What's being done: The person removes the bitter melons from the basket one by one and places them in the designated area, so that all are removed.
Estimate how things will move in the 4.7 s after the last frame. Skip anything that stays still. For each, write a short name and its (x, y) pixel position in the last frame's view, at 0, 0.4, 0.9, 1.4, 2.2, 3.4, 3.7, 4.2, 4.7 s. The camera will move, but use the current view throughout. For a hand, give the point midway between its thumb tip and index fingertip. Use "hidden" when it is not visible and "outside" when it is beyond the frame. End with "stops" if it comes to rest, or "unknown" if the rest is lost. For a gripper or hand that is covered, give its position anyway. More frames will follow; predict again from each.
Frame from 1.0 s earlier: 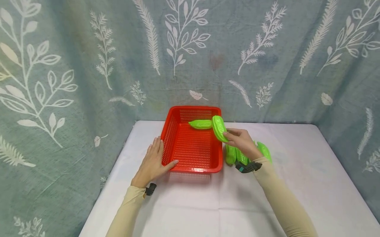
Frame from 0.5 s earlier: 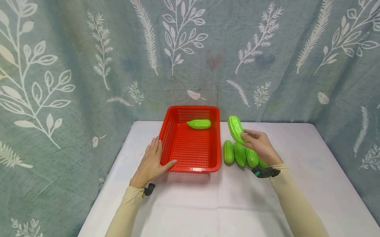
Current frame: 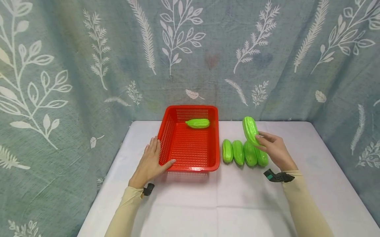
green bitter melon: (251, 130) (260, 134) (269, 138) (274, 144) (273, 149) (272, 152) stops
right hand: (249, 133) (258, 136) (267, 140) (271, 145) (272, 151) (270, 154) stops

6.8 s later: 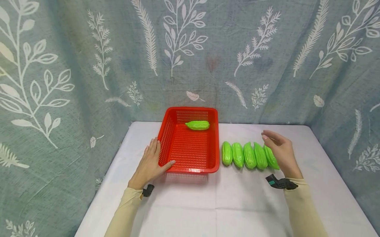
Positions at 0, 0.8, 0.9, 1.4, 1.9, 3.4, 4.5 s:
right hand: (256, 133) (219, 123) (215, 122) (199, 120) (191, 124) (192, 127) (187, 129)

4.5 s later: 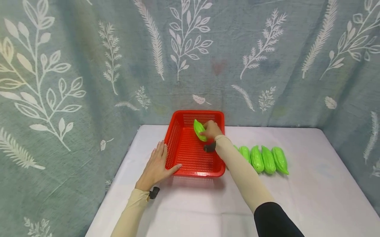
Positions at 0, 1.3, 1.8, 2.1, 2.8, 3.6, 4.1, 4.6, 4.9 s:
green bitter melon: (200, 130) (218, 129) (233, 133) (241, 136) (263, 139) (288, 147) (293, 149) (294, 150) (295, 152)
right hand: (193, 131) (214, 129) (230, 134) (238, 136) (261, 140) (286, 148) (290, 150) (291, 152) (292, 153)

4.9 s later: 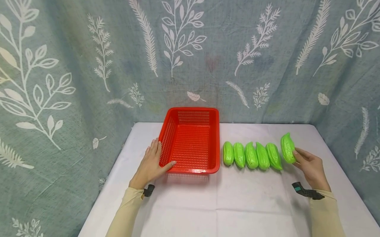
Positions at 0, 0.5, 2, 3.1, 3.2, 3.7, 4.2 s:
green bitter melon: (288, 149) (288, 151) (286, 156) stops

